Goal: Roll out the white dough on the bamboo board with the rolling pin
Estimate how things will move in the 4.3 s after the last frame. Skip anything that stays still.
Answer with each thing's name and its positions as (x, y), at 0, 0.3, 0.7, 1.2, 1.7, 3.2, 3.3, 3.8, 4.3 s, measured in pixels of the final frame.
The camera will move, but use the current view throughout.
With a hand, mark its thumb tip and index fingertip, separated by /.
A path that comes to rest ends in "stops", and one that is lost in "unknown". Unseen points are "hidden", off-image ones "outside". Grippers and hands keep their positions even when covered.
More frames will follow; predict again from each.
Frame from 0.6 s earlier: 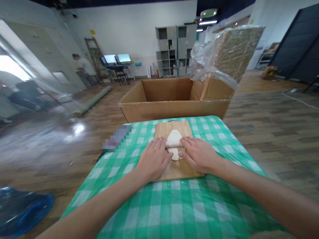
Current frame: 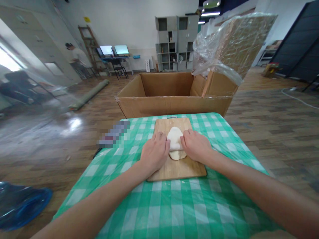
pale wooden rolling pin: (176, 147) (176, 152) (175, 142) (174, 145) (174, 147) (174, 138) (174, 138) (176, 148) (178, 146)
left hand: (169, 141)/(167, 140) (172, 151)/(169, 138) (171, 133)/(168, 128) (169, 140)/(167, 131) (169, 143)/(167, 133) (169, 133)/(168, 131) (170, 130)/(168, 129) (173, 143)/(169, 133) (174, 145)/(170, 133)
right hand: (182, 136)/(185, 138) (181, 143)/(183, 136) (175, 131)/(177, 124) (173, 137)/(179, 125) (173, 140)/(178, 129) (175, 126)/(175, 126) (174, 123)/(176, 125) (177, 141)/(181, 130) (179, 143)/(180, 133)

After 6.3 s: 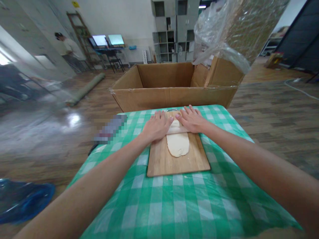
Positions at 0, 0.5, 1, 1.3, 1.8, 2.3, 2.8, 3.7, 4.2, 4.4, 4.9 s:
pale wooden rolling pin: (175, 130) (177, 148) (176, 144) (174, 131) (174, 139) (179, 154) (178, 151) (176, 147) (179, 159) (178, 153) (177, 133)
left hand: (172, 123)/(170, 116) (175, 163)/(169, 141) (173, 153)/(168, 138) (168, 125)/(168, 120) (169, 137)/(164, 126) (172, 180)/(166, 152) (170, 165)/(166, 149) (172, 161)/(168, 139) (174, 192)/(169, 161) (173, 176)/(169, 150) (171, 130)/(167, 122)
right hand: (178, 121)/(179, 114) (181, 164)/(187, 138) (181, 153)/(183, 133) (175, 124)/(175, 118) (175, 136)/(179, 122) (181, 189)/(184, 151) (185, 178)/(183, 147) (179, 157)/(181, 135) (188, 198)/(187, 157) (187, 179)/(187, 146) (178, 123)/(177, 118)

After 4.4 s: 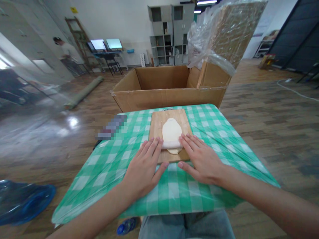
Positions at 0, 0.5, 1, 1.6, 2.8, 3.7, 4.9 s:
pale wooden rolling pin: (171, 145) (172, 130) (172, 129) (171, 145) (172, 130) (173, 152) (171, 144)
left hand: (167, 164)/(164, 142) (166, 127)/(163, 120) (165, 126)/(165, 124) (166, 157)/(163, 138) (168, 124)/(165, 121) (169, 176)/(163, 152) (169, 154)/(163, 136)
right hand: (178, 165)/(180, 139) (172, 120)/(172, 117) (172, 120)/(174, 114) (175, 168)/(180, 139) (173, 124)/(176, 119) (184, 183)/(183, 151) (177, 153)/(178, 136)

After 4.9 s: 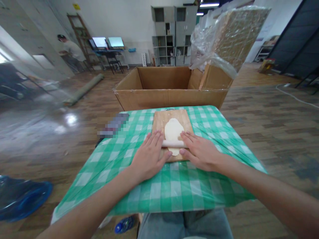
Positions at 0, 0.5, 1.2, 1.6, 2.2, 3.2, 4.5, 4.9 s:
pale wooden rolling pin: (174, 143) (173, 127) (174, 141) (175, 149) (176, 153) (199, 120) (196, 110) (196, 111)
left hand: (171, 153)/(166, 136) (169, 121)/(169, 118) (174, 150)/(167, 134) (176, 171)/(167, 145) (172, 180)/(167, 155) (178, 127)/(171, 121) (175, 118)/(171, 121) (176, 120)/(174, 121)
right hand: (180, 151)/(181, 135) (177, 117)/(177, 116) (179, 146)/(183, 131) (182, 166)/(185, 142) (185, 176)/(186, 151) (206, 130)/(208, 131) (199, 119)/(202, 124) (199, 120)/(202, 125)

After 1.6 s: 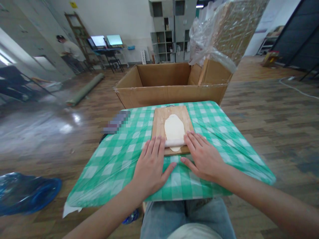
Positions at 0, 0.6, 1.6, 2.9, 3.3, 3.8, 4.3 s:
pale wooden rolling pin: (174, 143) (175, 147) (198, 115) (195, 106) stops
left hand: (176, 163)/(167, 140) (172, 171)/(167, 149) (177, 123)/(171, 117) (174, 114)/(170, 117) (176, 116)/(174, 117) unknown
right hand: (181, 159)/(184, 137) (185, 168)/(185, 145) (205, 125)/(207, 125) (198, 114)/(201, 119) stops

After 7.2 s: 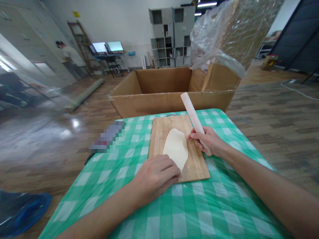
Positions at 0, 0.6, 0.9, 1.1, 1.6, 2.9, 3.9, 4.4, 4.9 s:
pale wooden rolling pin: (196, 123) (188, 123) (190, 121) (191, 120) (181, 131) (174, 125) (173, 126) (173, 123) (172, 123)
left hand: (180, 176)/(178, 180) (165, 141)/(163, 137) (175, 134)/(170, 134) (176, 131)/(173, 132) (157, 114)/(160, 114) (170, 119)/(169, 116) (167, 119)/(164, 118) (167, 116)/(165, 112) (167, 115)/(163, 110)
right hand: (191, 137)/(192, 136) (190, 135)/(197, 139) (193, 133)/(198, 137) (194, 132)/(199, 136) (190, 137)/(193, 137) (176, 118)/(181, 113) (174, 118)/(179, 112) (172, 113)/(177, 110) (172, 113)/(178, 110)

